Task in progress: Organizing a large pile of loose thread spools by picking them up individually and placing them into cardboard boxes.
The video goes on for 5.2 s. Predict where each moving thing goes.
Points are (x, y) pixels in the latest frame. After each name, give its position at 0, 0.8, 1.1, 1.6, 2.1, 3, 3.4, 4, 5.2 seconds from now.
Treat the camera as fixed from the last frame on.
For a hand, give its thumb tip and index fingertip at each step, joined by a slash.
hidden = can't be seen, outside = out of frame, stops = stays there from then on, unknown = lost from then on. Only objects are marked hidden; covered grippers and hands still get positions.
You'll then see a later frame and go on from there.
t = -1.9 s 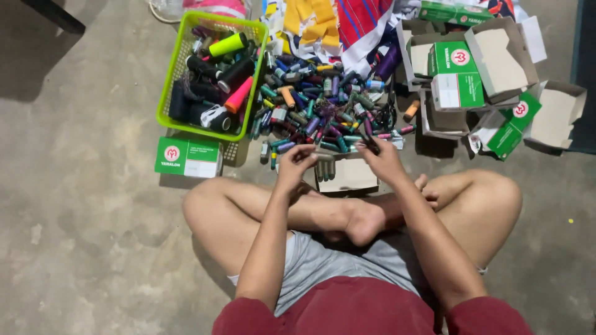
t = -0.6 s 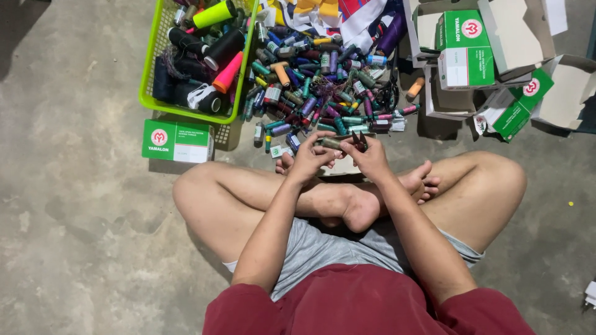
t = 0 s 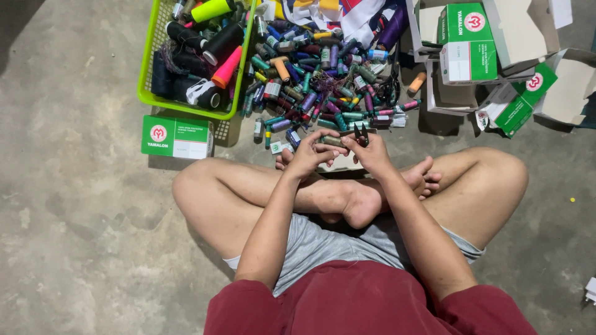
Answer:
black thread snips: (361, 136) (347, 145) (344, 145) (347, 143) (361, 138) (359, 135) (358, 135) (362, 132) (352, 139)
olive thread spool: (332, 140) (329, 135) (330, 136) (330, 135) (335, 138) (337, 139) (335, 136) (346, 134) (337, 148)
left hand: (340, 153)/(340, 132) (330, 146)/(332, 128) (331, 147)/(334, 128) (332, 149)/(334, 128) (336, 153)/(338, 130) (321, 136)/(323, 135) (328, 133)/(329, 138) (335, 146)/(332, 134) (331, 140)/(325, 123)
right hand: (345, 138)/(344, 140) (346, 134)/(347, 160) (343, 136)/(346, 160) (348, 135)/(348, 158) (342, 142)/(346, 132) (346, 138)/(346, 135) (342, 141)/(344, 136) (345, 137)/(354, 142) (334, 147)/(335, 139)

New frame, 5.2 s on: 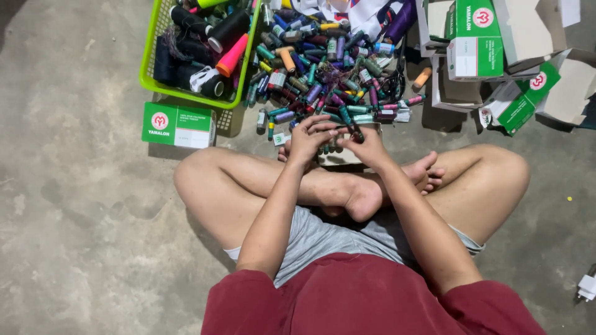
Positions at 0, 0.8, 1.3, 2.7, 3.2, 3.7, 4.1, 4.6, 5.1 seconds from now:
black thread snips: (356, 133) (405, 96) (392, 114) (389, 141) (394, 119) (403, 108) (404, 107) (400, 116) (368, 135)
gray-green thread spool: (372, 67) (372, 67) (372, 67) (372, 67) (372, 67) (373, 68) (375, 68) (345, 124) (344, 137)
left hand: (335, 133)/(329, 115) (314, 119)/(306, 108) (318, 121)/(307, 111) (335, 148)/(321, 124) (339, 133)/(338, 118) (377, 75)/(389, 59) (383, 72)/(385, 61) (353, 130)/(350, 115) (348, 140)/(347, 122)
right hand: (337, 140)/(338, 132) (382, 95)/(380, 103) (385, 116)/(384, 116) (380, 151)/(385, 163) (386, 125)/(388, 132) (397, 107)/(396, 111) (395, 106)/(396, 112) (386, 111)/(388, 111) (353, 137)/(351, 130)

